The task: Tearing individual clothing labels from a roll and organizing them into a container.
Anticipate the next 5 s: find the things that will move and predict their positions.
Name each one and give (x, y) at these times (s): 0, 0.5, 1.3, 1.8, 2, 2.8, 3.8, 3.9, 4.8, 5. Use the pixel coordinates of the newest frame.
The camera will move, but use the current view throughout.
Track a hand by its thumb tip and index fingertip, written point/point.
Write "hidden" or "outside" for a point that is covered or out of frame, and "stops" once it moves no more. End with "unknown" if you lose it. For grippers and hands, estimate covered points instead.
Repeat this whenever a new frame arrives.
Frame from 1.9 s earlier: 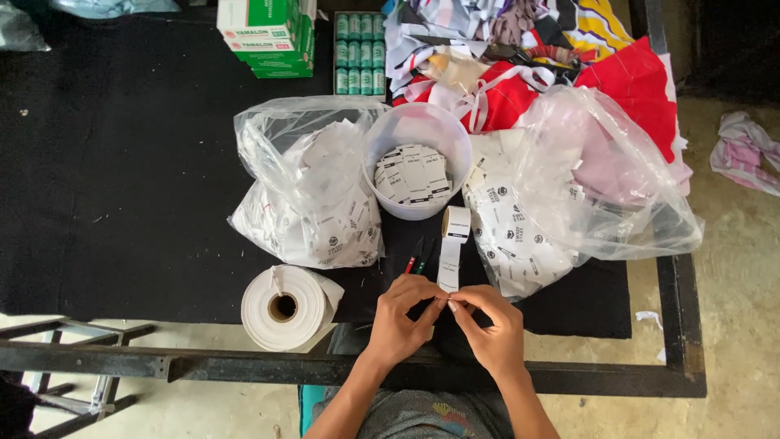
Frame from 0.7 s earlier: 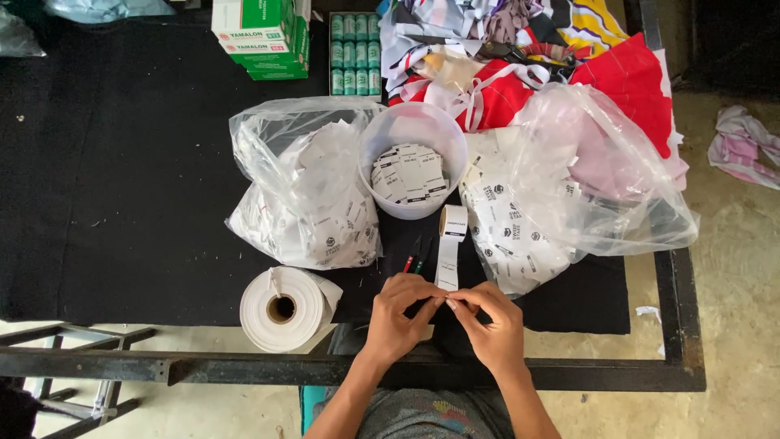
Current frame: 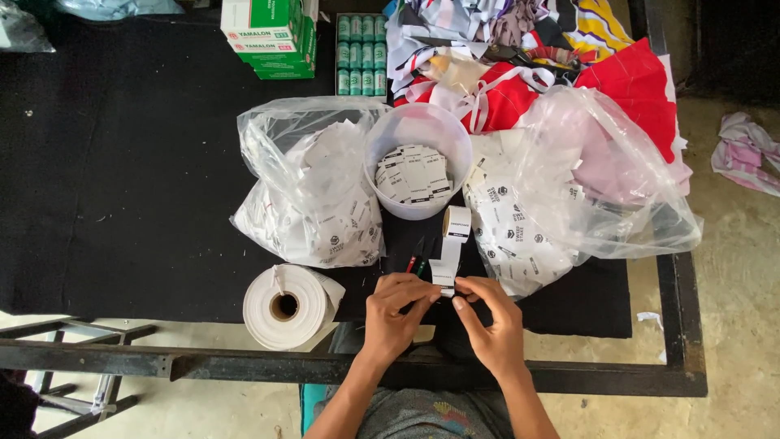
red and green thread snips: (418, 262) (418, 262) (400, 267) (425, 279) (434, 281) (434, 290) stops
left hand: (436, 296)/(439, 291) (441, 302)/(435, 280) (396, 284)/(395, 253) (426, 284)/(429, 268) (434, 286)/(442, 272) (438, 294)/(442, 279) stops
right hand: (457, 301)/(456, 281) (450, 304)/(446, 286) (457, 284)/(450, 271) (461, 286)/(458, 273) (463, 283)/(458, 269) (458, 290)/(454, 274) stops

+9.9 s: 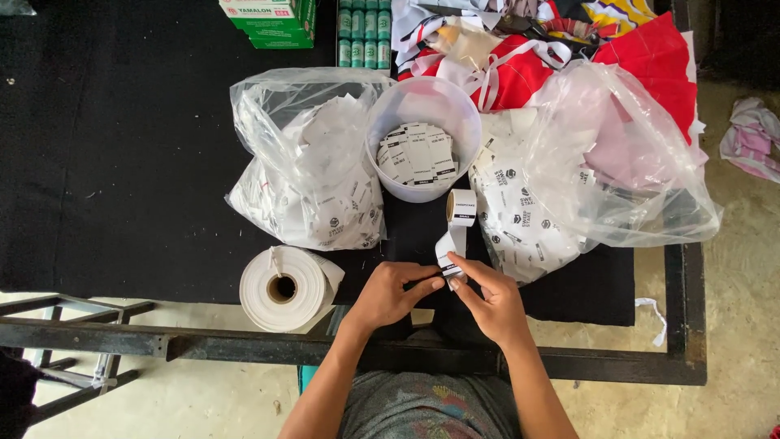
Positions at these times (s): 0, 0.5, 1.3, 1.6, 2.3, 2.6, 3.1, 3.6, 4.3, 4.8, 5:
red and green thread snips: (438, 276) (437, 275) (437, 277) (436, 274) (452, 251) (432, 265) stops
single white clothing label: hidden hidden hidden (462, 252) (461, 258) (435, 262) (417, 261) (448, 266) hidden hidden hidden
left hand: (440, 279)/(442, 265) (443, 281)/(444, 265) (443, 281)/(442, 267) (441, 280)/(441, 260) (443, 272)/(450, 267) (439, 273)/(455, 261) (409, 253)/(424, 259) (436, 282)/(440, 281) (428, 284)/(425, 257) stops
right hand: (454, 284)/(450, 253) (451, 282)/(447, 253) (449, 284)/(445, 252) (464, 273)/(464, 245) (467, 274)/(469, 247) (455, 290)/(459, 259) (448, 298)/(442, 272) (458, 254)/(450, 250) (407, 138)/(399, 147) (435, 130)/(412, 127) (419, 168)/(421, 177)

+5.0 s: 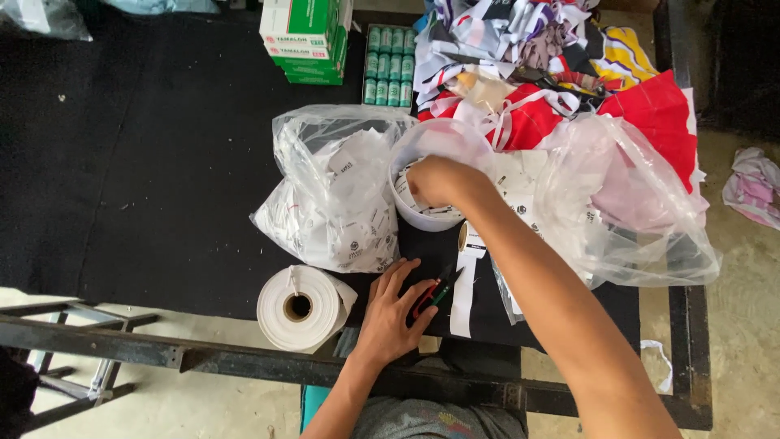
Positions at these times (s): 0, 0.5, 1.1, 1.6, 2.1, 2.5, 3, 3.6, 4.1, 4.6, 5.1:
red and green thread snips: (436, 293) (436, 293) (436, 293) (428, 287) (415, 294) (420, 290) (436, 274) stops
left hand: (435, 305)/(433, 282) (435, 305)/(434, 282) (432, 304)/(434, 282) (422, 302)/(424, 279) (398, 311)/(412, 286) (425, 297)/(433, 292) (424, 287)/(423, 259) (433, 281)/(421, 262) (459, 323)/(467, 312) (455, 311)/(459, 292) (452, 305)/(447, 274)
right hand: (431, 197)/(432, 206) (452, 183)/(452, 193) (472, 264)/(454, 257) (465, 327)/(458, 322) (476, 291)/(464, 283) (476, 275)/(467, 269) (482, 279)/(483, 261) (468, 305)/(458, 290) (490, 300)/(491, 264) (465, 307)/(461, 290) (462, 306)/(458, 293)

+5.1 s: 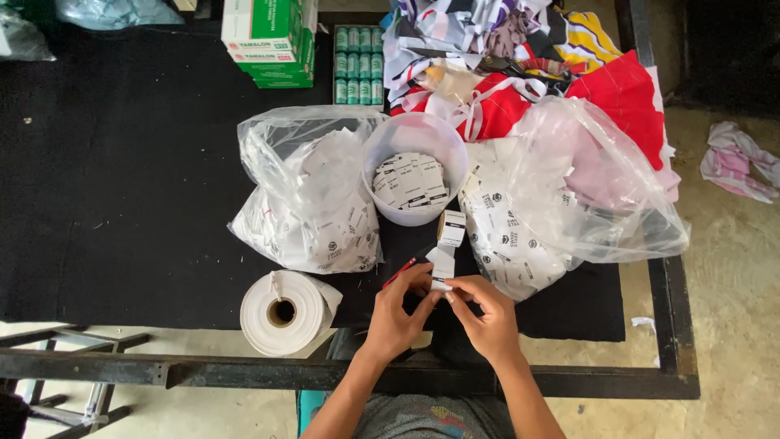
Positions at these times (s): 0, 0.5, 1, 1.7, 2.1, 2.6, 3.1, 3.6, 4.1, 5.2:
left hand: (438, 295)/(431, 265) (438, 288)/(440, 279) (434, 288)/(439, 283) (431, 287)/(435, 281) (433, 287)/(436, 282) (431, 287)/(435, 283) (430, 292)/(437, 288) (430, 291)/(432, 292) (431, 305)/(432, 302) (434, 313)/(438, 309)
right hand: (449, 296)/(444, 283) (448, 289)/(441, 280) (446, 288)/(438, 284) (448, 287)/(439, 283) (446, 287)/(439, 282) (444, 290)/(437, 284) (443, 289)/(438, 287) (443, 295)/(437, 294) (439, 308)/(437, 306) (451, 294)/(435, 281)

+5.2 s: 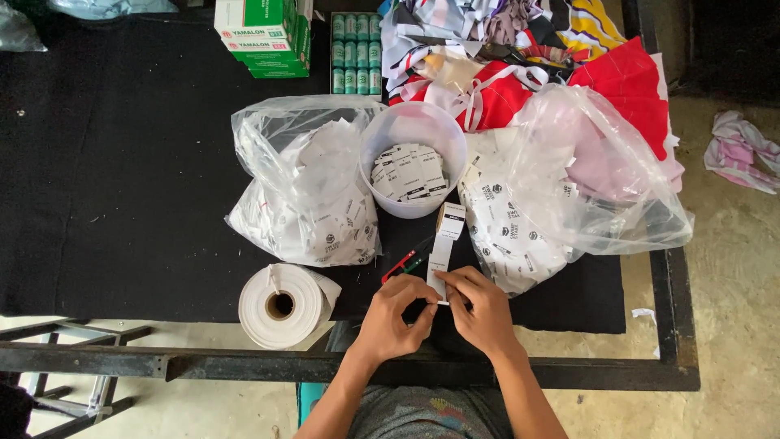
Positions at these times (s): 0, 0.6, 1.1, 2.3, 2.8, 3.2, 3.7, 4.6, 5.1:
left hand: (433, 305)/(437, 301) (427, 298)/(433, 295) (427, 295)/(430, 289) (428, 297)/(432, 294) (427, 291)/(429, 292) (430, 294)/(434, 286) (427, 282)/(434, 274) (401, 276)/(398, 247) (400, 280)/(412, 262)
right hand: (451, 287)/(435, 274) (444, 299)/(441, 296) (438, 300)/(435, 293) (434, 301)/(433, 299) (438, 299)/(437, 297) (439, 296)/(437, 293) (442, 288)/(440, 271) (446, 287)/(446, 279) (449, 284)/(444, 273)

